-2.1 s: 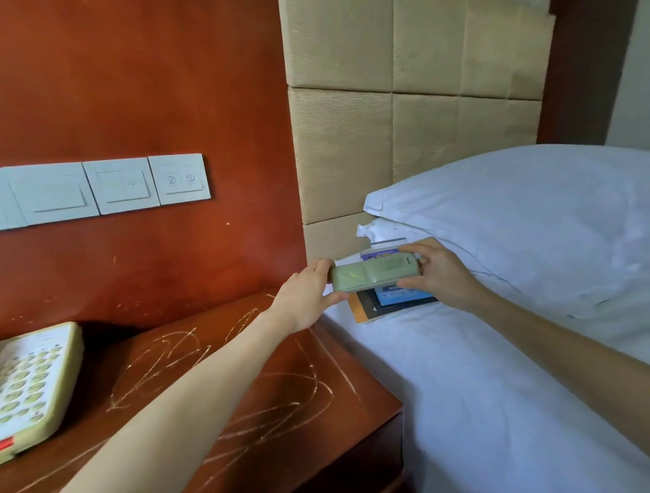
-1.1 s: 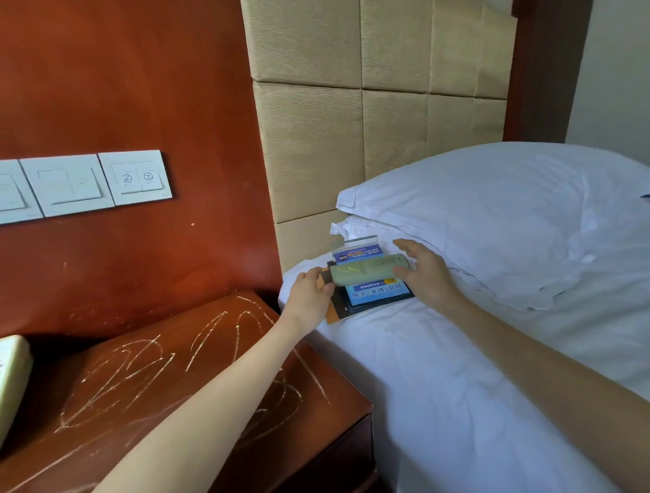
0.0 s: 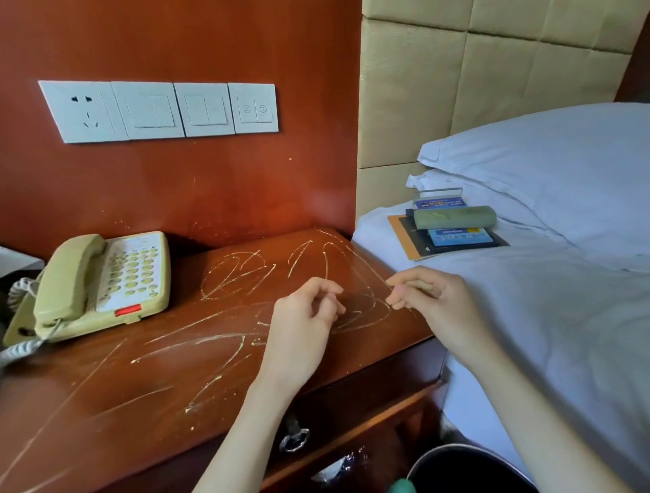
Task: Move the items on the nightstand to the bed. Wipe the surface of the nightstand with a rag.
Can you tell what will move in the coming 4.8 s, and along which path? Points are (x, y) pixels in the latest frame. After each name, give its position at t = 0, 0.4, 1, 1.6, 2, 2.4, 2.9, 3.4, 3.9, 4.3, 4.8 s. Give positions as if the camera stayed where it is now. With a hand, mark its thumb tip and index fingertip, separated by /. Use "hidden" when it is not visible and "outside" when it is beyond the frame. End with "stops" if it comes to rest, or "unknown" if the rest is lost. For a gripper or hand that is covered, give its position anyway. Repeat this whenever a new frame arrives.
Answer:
green rag: (402, 487) (402, 487) (402, 487) outside outside outside outside (274, 277) (167, 239) (122, 236) (122, 243)
left hand: (327, 293)/(346, 293) (368, 342)/(388, 349) (391, 468)/(403, 464) outside outside outside (365, 416)/(377, 429) (256, 266)/(262, 273) (158, 178)/(161, 192) (130, 186)/(132, 198) (115, 224)/(120, 237)
right hand: (397, 289)/(386, 285) (425, 347)/(418, 339) (429, 452)/(423, 447) outside outside (406, 485)/(414, 492) (407, 388)/(402, 383) (285, 220)/(285, 232) (192, 186)/(205, 215) (213, 230)/(203, 228) (228, 203)/(210, 209)

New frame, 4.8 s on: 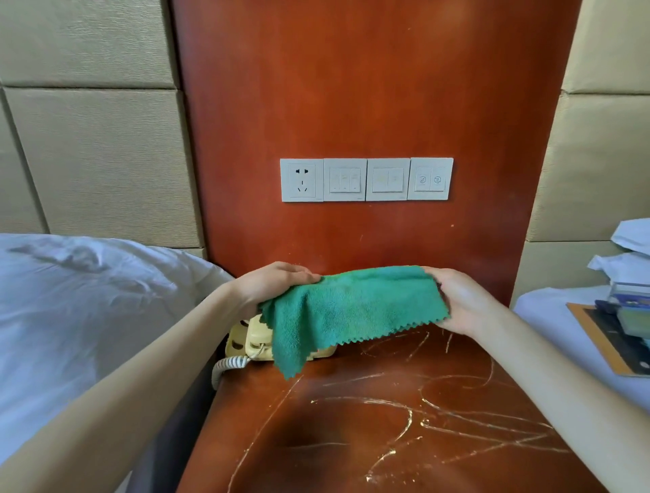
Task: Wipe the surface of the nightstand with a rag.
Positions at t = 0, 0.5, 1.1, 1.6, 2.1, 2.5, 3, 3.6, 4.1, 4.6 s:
green rag: (350, 308) (326, 308) (386, 294) (370, 299) (367, 291) (369, 294) (384, 288) (396, 297) (403, 318) (438, 336)
left hand: (322, 278)/(323, 289) (357, 258)/(360, 267) (340, 268)/(354, 307) (350, 266)/(351, 269) (339, 266)/(344, 251) (357, 253)/(357, 257) (349, 260)/(364, 273) (374, 300)/(377, 295) (353, 284)/(379, 309) (414, 321)/(411, 316)
right hand: (410, 272)/(393, 275) (353, 304)/(342, 289) (387, 257)/(381, 246) (389, 272)/(393, 268) (395, 276)/(395, 252) (393, 283)/(395, 258) (398, 269)/(392, 264) (416, 280)/(405, 272) (432, 294)/(443, 305) (436, 332)/(421, 299)

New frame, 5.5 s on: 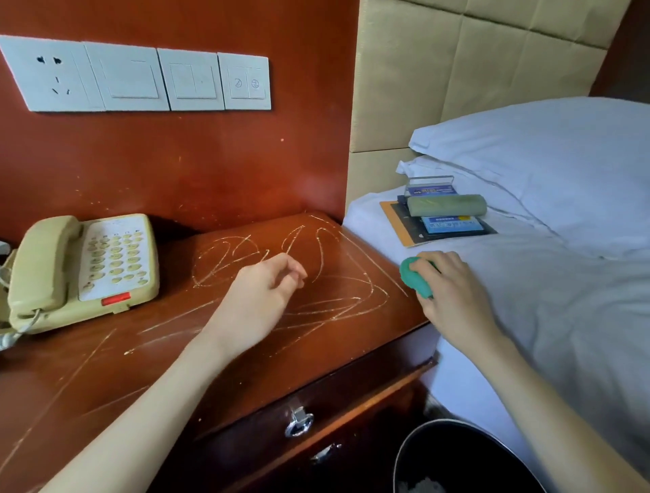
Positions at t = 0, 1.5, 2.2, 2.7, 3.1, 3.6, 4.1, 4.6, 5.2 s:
green rag: (414, 274) (396, 293) (351, 313) (305, 335) (206, 377) (203, 371) (174, 393) outside outside
left hand: (293, 270)/(307, 278) (240, 293)/(258, 304) (133, 333)/(159, 337) (21, 384)/(46, 376) outside outside outside outside outside
right hand: (431, 304)/(417, 277) (409, 312)/(388, 274) (345, 331)/(347, 298) (299, 362)/(300, 323) (194, 430)/(200, 370) (192, 421)/(202, 369) (175, 433)/(166, 377) outside outside

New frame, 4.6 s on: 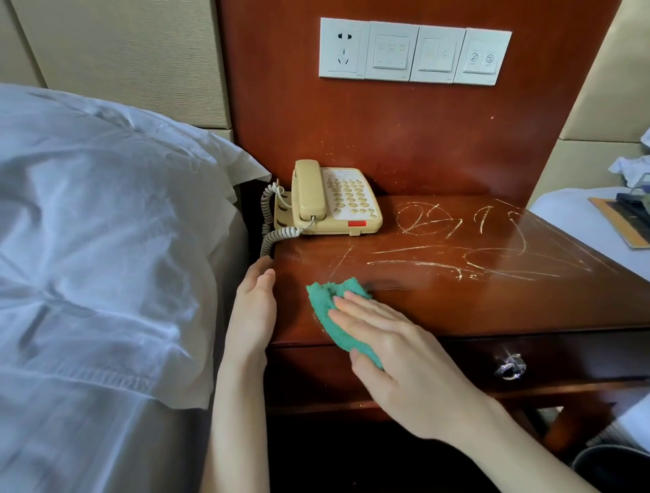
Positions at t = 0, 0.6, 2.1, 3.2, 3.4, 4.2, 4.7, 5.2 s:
green rag: (335, 310) (311, 279) (306, 310) (348, 282) (332, 249) (373, 274) (392, 259) (355, 297)
left hand: (266, 268)/(273, 251) (266, 272)/(273, 253) (233, 270)/(246, 255) (285, 273)/(291, 256) (285, 274)/(292, 257) (285, 279)/(302, 264) (289, 277)/(305, 267) (287, 280)/(310, 265)
right hand: (344, 343)/(321, 296) (311, 298)/(303, 260) (296, 358)/(287, 296) (347, 306)/(337, 268) (328, 264)/(324, 239) (364, 296)/(361, 258) (392, 275)/(387, 246) (352, 324)/(345, 278)

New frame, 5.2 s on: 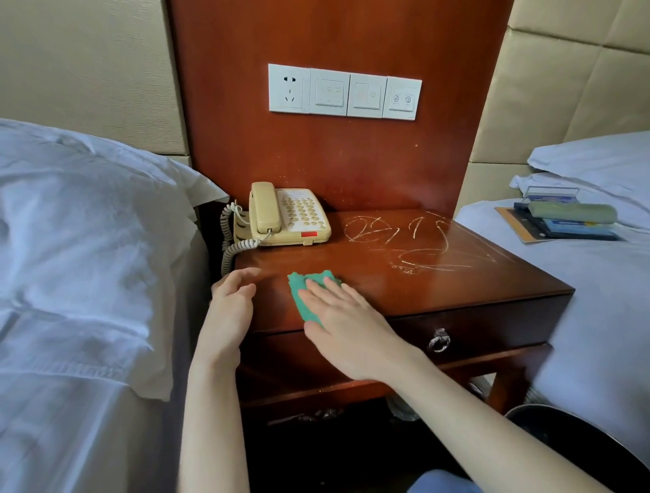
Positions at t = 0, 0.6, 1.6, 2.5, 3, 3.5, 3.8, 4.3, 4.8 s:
green rag: (308, 291) (399, 270) (422, 267) (403, 243) (394, 266) (379, 231) (394, 257) (341, 227) (363, 214)
left hand: (247, 284)/(268, 269) (252, 281)/(267, 271) (363, 276)/(358, 259) (359, 273)/(353, 263) (340, 264)/(342, 250) (332, 262)/(339, 249) (333, 260)/(342, 249) (310, 261)/(310, 251) (304, 265)/(310, 257)
right hand: (306, 313)/(299, 277) (407, 281)/(393, 259) (433, 282)/(413, 256) (408, 254)/(397, 235) (398, 284)/(383, 255) (383, 240)/(375, 227) (394, 272)/(383, 253) (337, 238)/(330, 227) (359, 222)/(358, 211)

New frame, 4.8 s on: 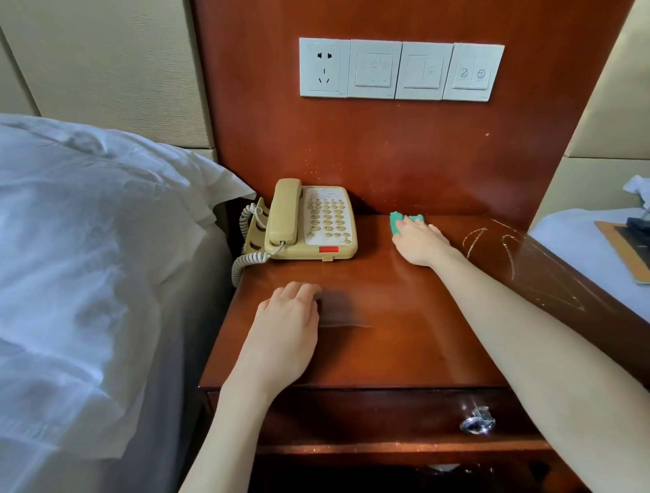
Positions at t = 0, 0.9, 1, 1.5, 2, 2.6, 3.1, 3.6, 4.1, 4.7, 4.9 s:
green rag: (404, 222) (406, 288) (397, 272) (373, 227) (388, 213) (434, 236) (415, 308) (524, 315) (611, 305) (540, 305) (569, 300)
left hand: (310, 294)/(323, 282) (314, 296)/(321, 285) (315, 297)/(322, 287) (313, 295)/(323, 287) (311, 294)/(323, 285) (319, 297)/(326, 287) (320, 299)/(325, 290) (415, 327)/(417, 304) (487, 331)/(479, 298) (469, 326)/(474, 307) (467, 328)/(474, 308)
right hand: (397, 232)/(400, 217) (407, 310)/(397, 274) (398, 292)/(390, 262) (368, 241)/(370, 224) (379, 221)/(384, 207) (432, 251)/(434, 245) (420, 335)/(405, 294) (538, 337)/(520, 298) (618, 319)/(614, 290) (558, 331)/(525, 296) (589, 322)/(562, 291)

